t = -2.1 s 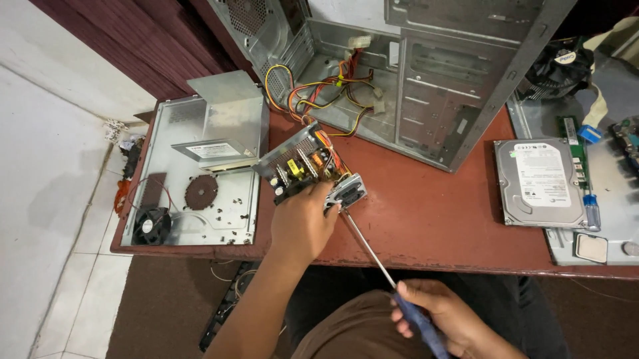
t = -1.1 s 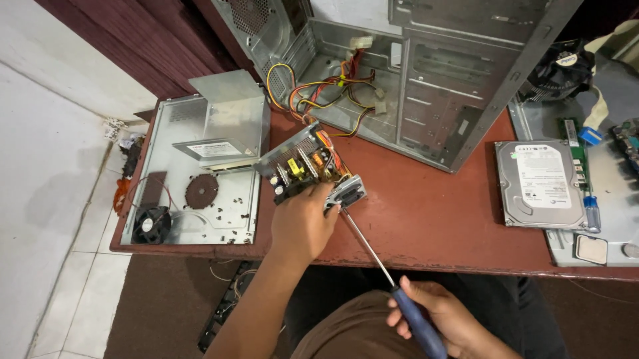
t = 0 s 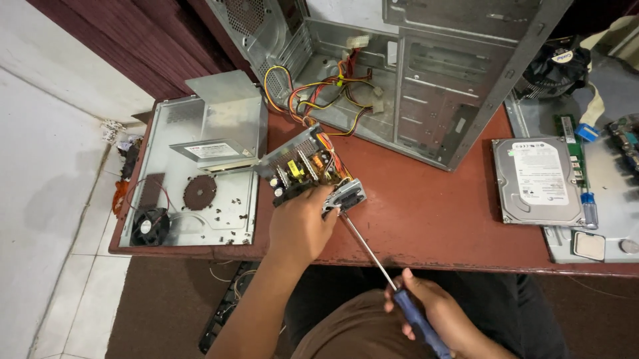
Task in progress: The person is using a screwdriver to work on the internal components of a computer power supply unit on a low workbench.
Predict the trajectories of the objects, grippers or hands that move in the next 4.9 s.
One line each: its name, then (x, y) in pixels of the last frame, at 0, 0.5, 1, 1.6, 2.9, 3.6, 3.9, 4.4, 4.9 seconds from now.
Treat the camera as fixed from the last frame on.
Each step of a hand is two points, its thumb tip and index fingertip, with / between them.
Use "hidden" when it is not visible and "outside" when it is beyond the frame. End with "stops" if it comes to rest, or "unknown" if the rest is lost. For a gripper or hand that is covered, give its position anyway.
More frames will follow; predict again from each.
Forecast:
blue-handled screwdriver: (393, 286) (393, 288) (391, 282) (385, 284) (401, 282) (404, 282) stops
right hand: (405, 268)/(386, 296) (401, 284)/(381, 281) (389, 282)/(395, 300) (382, 281)/(377, 296) (407, 284)/(416, 301) (406, 297)/(432, 297) (404, 296)/(430, 298) (405, 294)/(428, 304) (413, 293)/(423, 303)

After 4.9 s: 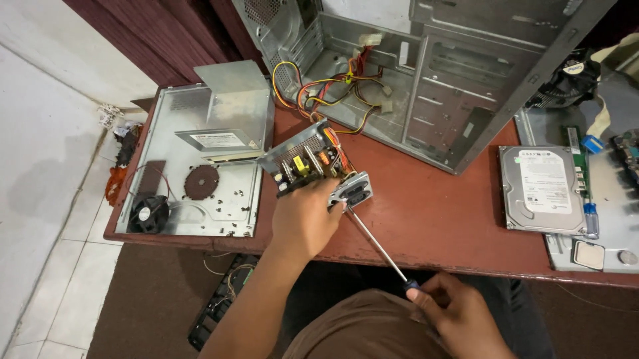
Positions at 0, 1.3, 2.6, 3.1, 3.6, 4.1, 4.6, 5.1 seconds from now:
blue-handled screwdriver: (404, 280) (389, 282) (386, 281) (389, 283) (399, 277) (424, 283) (424, 199) (417, 204)
left hand: (341, 204)/(338, 184) (339, 205)/(337, 184) (336, 207)/(334, 186) (337, 206)/(337, 184) (338, 204)/(338, 183) (340, 204)/(338, 180) (274, 227)/(272, 205) (296, 223)/(289, 204)
right hand: (411, 293)/(421, 302) (398, 282)/(382, 304) (398, 273)/(388, 306) (389, 287)/(398, 304) (410, 270)/(409, 297) (438, 283)/(441, 320) (430, 207)/(421, 231) (419, 210)/(420, 225)

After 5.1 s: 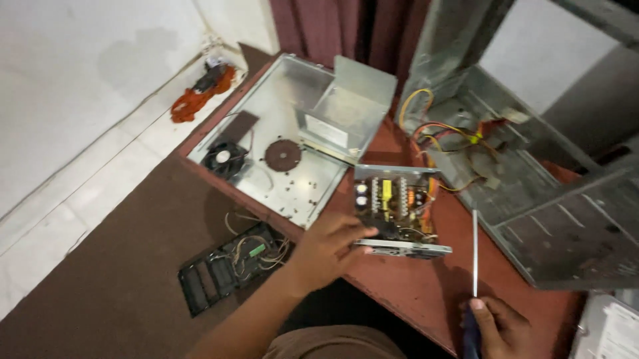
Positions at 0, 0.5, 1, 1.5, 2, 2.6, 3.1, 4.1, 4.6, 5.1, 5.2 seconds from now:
blue-handled screwdriver: (474, 289) (480, 278) (484, 282) (478, 298) (478, 303) (400, 319) (402, 325) (414, 347) stops
small screw: hidden hidden hidden hidden hidden (354, 261) (370, 265) (398, 262) stops
left hand: (370, 250)/(374, 230) (315, 209)/(320, 204) (280, 210)/(277, 215) (277, 207)/(277, 208) (273, 197)/(280, 202) (348, 260)/(359, 261) (368, 266)/(373, 266) (383, 256)/(406, 233) (408, 264)/(416, 229) (377, 255)/(383, 245) (380, 257)/(385, 245)
right hand: (475, 297)/(465, 309) (476, 292)/(462, 309) (481, 298)/(466, 313) (471, 313)/(452, 328) (470, 322)/(454, 326) (403, 354)/(412, 353) outside outside outside outside outside

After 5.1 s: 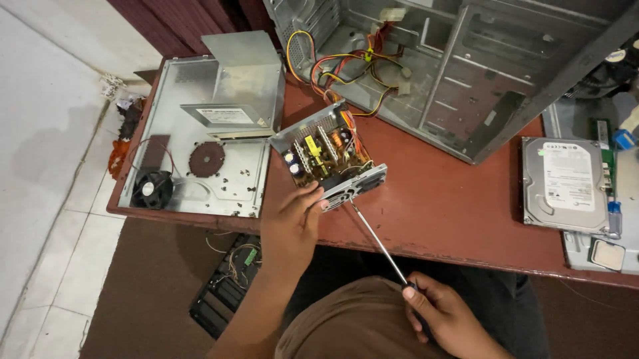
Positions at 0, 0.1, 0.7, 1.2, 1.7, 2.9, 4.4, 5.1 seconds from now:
blue-handled screwdriver: (397, 271) (398, 270) (400, 274) (400, 268) (401, 267) (405, 270) (405, 253) (408, 253)
left hand: (320, 204)/(323, 192) (322, 204)/(324, 191) (339, 194)/(343, 178) (341, 194)/(346, 180) (342, 194)/(346, 179) (339, 190)/(347, 175) (336, 186)/(341, 173) (337, 186)/(341, 173)
right hand: (405, 287)/(412, 308) (406, 288)/(413, 306) (405, 289)/(414, 309) (404, 284)/(412, 304) (404, 277)/(408, 298) (400, 285)/(418, 291) (408, 277)/(415, 289) (404, 281)/(424, 273)

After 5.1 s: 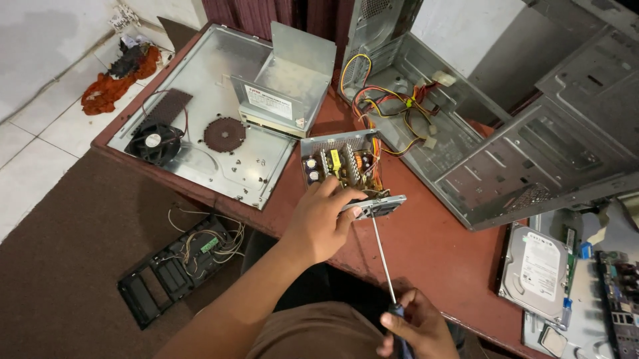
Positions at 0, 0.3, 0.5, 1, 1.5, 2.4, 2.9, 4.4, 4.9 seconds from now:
blue-handled screwdriver: (391, 290) (393, 291) (394, 292) (399, 287) (390, 289) (401, 279) (385, 287) (395, 283) (398, 282)
right hand: (382, 316)/(401, 313) (404, 300)/(391, 280) (407, 281)/(390, 292) (397, 279)/(388, 295) (393, 277)/(377, 288) (394, 267)/(395, 270) (382, 265)/(377, 268) (393, 310)/(393, 299) (394, 309)/(407, 290)

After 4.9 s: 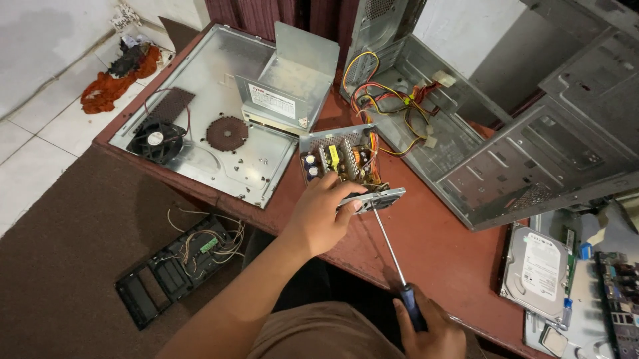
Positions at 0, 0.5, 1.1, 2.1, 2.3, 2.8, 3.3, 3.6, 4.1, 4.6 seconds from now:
blue-handled screwdriver: (401, 276) (403, 281) (408, 272) (398, 281) (398, 281) (380, 279) (369, 288) (351, 297) (349, 300) (353, 303)
small screw: hidden hidden hidden hidden hidden hidden hidden hidden (296, 226) (303, 237)
left hand: (357, 202)/(362, 191) (355, 200)/(362, 189) (354, 200)/(362, 187) (351, 207)/(351, 168) (262, 179)/(267, 173) (244, 192)/(233, 203) (236, 179)/(235, 179) (292, 224)/(291, 210) (295, 232)/(299, 211) (234, 183)/(235, 183)
right hand: (397, 303)/(409, 284) (403, 305)/(413, 309) (403, 293)/(422, 288) (416, 296)/(397, 316) (414, 297)/(399, 316) (391, 294)/(380, 306) (377, 304)/(368, 312) (359, 321)/(355, 323) (359, 329)/(358, 331) (361, 326)/(362, 334)

